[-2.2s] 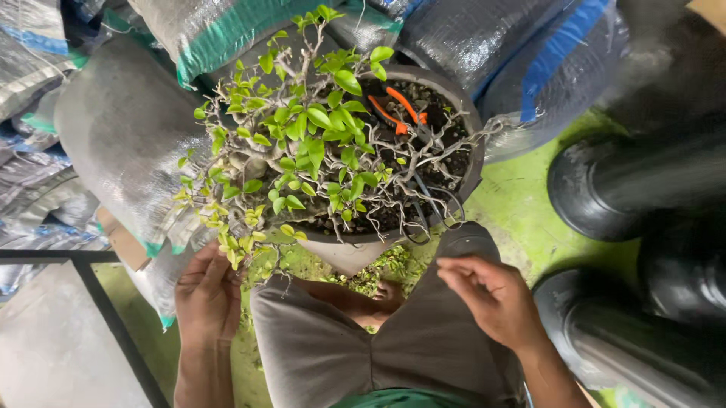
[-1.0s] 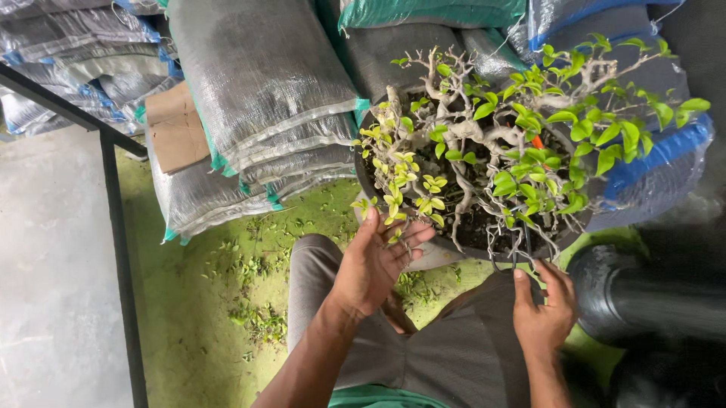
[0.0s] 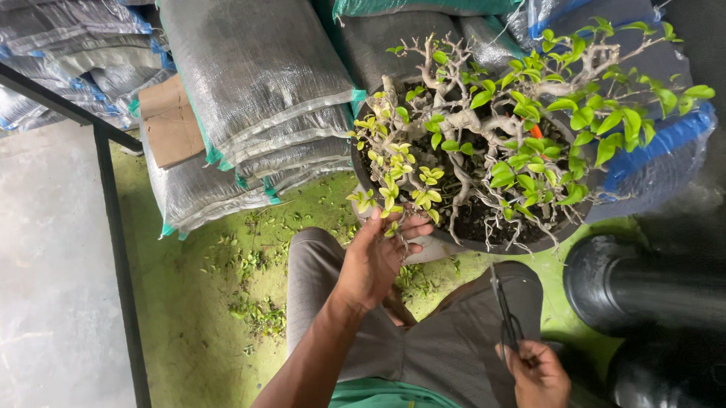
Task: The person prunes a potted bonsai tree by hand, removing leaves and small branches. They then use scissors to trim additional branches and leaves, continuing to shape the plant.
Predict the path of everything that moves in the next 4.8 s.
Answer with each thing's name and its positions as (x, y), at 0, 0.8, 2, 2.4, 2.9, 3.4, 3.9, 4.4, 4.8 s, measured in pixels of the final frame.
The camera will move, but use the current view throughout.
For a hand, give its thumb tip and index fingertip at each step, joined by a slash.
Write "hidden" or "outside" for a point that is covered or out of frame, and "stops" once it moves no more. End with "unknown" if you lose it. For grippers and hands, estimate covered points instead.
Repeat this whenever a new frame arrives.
dark metal bonsai scissors: (506, 317) (453, 327) (452, 325) (451, 325) (450, 323) (450, 324) (450, 323) (447, 324) (443, 329)
left hand: (376, 213)/(401, 218) (367, 212)/(400, 217) (396, 216)/(414, 218) (398, 215)/(406, 219) (394, 215)/(414, 219) (397, 215)/(407, 223) (398, 215)/(408, 221) (391, 218)/(406, 224) (371, 263)/(389, 234)
right hand: (504, 347)/(516, 346) (444, 375)/(446, 357) (447, 367)/(448, 357) (447, 369)/(448, 355) (447, 369)/(448, 354) (445, 367)/(447, 353) stops

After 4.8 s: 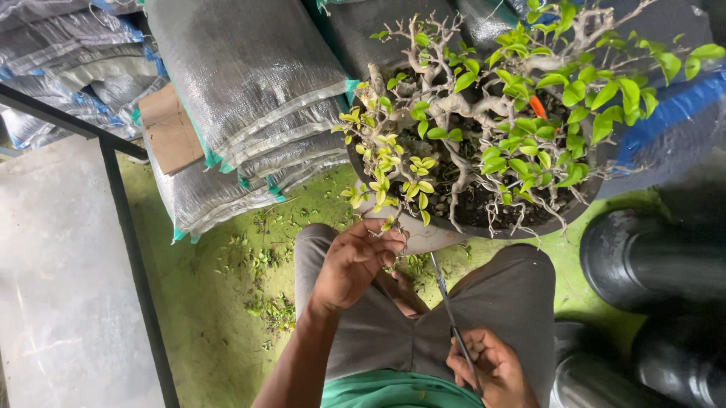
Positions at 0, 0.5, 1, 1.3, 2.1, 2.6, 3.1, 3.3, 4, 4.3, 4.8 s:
left hand: (370, 258)/(385, 228) (387, 229)/(394, 233) (385, 229)/(391, 232) (385, 228)/(396, 230) (399, 240)/(405, 242) (406, 236)/(401, 238) (402, 232)/(391, 234) (402, 231)/(393, 230) (406, 234)/(412, 222) (406, 233)/(411, 222) (338, 210)/(372, 211)

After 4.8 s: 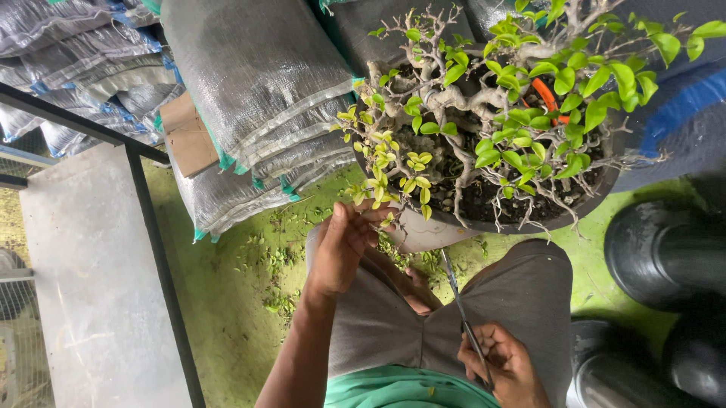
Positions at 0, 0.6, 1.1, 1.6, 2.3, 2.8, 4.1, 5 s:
left hand: (339, 207)/(374, 208) (358, 203)/(373, 216) (367, 216)/(372, 212) (368, 213)/(360, 217) (363, 218)/(367, 224) (364, 212)/(359, 214) (359, 204)/(359, 185) (366, 214)/(362, 221)

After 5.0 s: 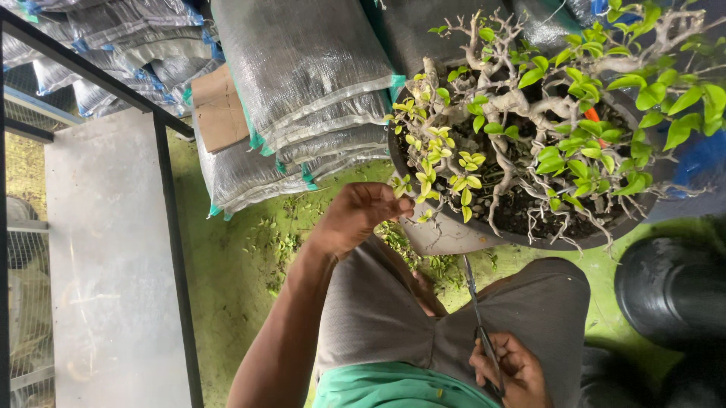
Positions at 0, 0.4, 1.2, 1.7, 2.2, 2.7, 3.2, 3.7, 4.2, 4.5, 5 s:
dark metal bonsai scissors: (479, 318) (478, 318) (479, 321) (461, 340) (440, 288) (435, 266) (435, 261) (429, 261) (421, 261) (416, 261) (440, 310)
left hand: (404, 209)/(400, 215) (403, 198)/(404, 202) (389, 191)/(382, 190) (395, 182)/(399, 183) (396, 175)/(397, 181) (395, 175)/(396, 180) (395, 174)/(396, 179) (396, 175)/(397, 179) (399, 173)/(399, 178) (399, 174)/(399, 178) (344, 213)/(355, 200)
right hand: (474, 357)/(475, 352) (473, 355)/(475, 350) (477, 358)/(477, 347) (484, 385)/(472, 372) (473, 322)/(425, 320) (469, 275)/(420, 293) (459, 259)/(420, 286) (460, 250)/(413, 283) (447, 246)/(401, 274) (434, 249)/(400, 273) (465, 319)/(428, 341)

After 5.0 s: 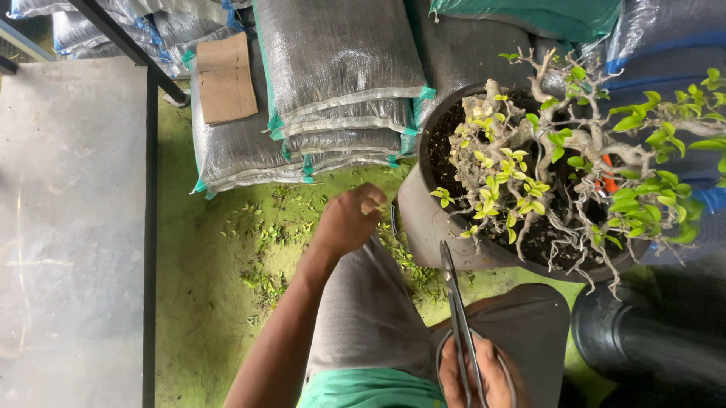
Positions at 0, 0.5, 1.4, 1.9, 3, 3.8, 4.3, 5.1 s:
dark metal bonsai scissors: (461, 323) (466, 335) stops
left hand: (374, 213)/(385, 202) (459, 193)/(456, 212) (456, 198)/(460, 203) (461, 190)/(455, 196) (448, 198)/(455, 191) (453, 194)/(462, 184) (451, 199)/(462, 188) (445, 196)/(439, 200)
right hand: (487, 335)/(443, 352) (488, 350)/(456, 353) (487, 349)/(454, 357) (490, 353)/(467, 350) (490, 341)/(453, 354) (494, 340)/(458, 355) (492, 342)/(457, 355) (488, 342)/(453, 353)

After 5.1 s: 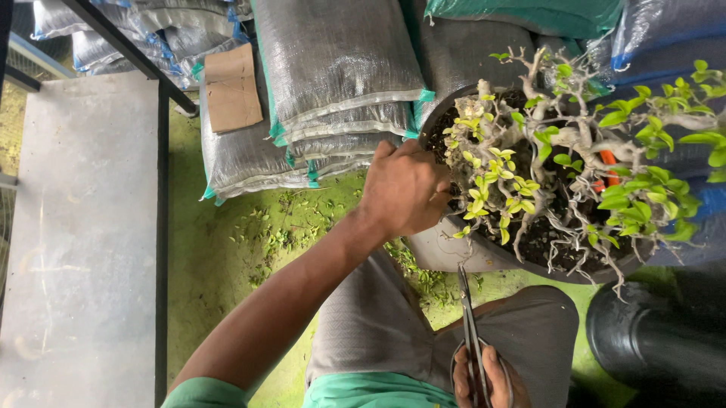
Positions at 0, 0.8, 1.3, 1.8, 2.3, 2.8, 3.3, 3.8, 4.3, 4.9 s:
potted bonsai tree: (544, 168) (544, 168) (544, 168) (544, 168) (544, 168) (544, 168) (544, 168) (562, 175) (574, 192) (615, 191)
dark metal bonsai scissors: (472, 338) (475, 339) (481, 340) (481, 341) (482, 339) (485, 339) (482, 340) (487, 343) (498, 361) (497, 355)
left hand: (438, 196)/(432, 200) (453, 198)/(444, 199) (485, 176)/(473, 179) (476, 187)/(476, 188) (476, 198)/(473, 188) (477, 198)/(465, 181) (459, 165)/(455, 170) (470, 204)/(466, 209) (505, 263)/(473, 273) (526, 252)/(519, 263)
right hand: (491, 345)/(455, 356) (492, 349)/(466, 347) (494, 348)/(464, 356) (497, 350)/(468, 353) (496, 349)/(465, 354) (498, 351)/(468, 355) (495, 348)/(466, 353) (501, 349)/(470, 356) (508, 359)/(473, 365) (508, 361)/(479, 367)

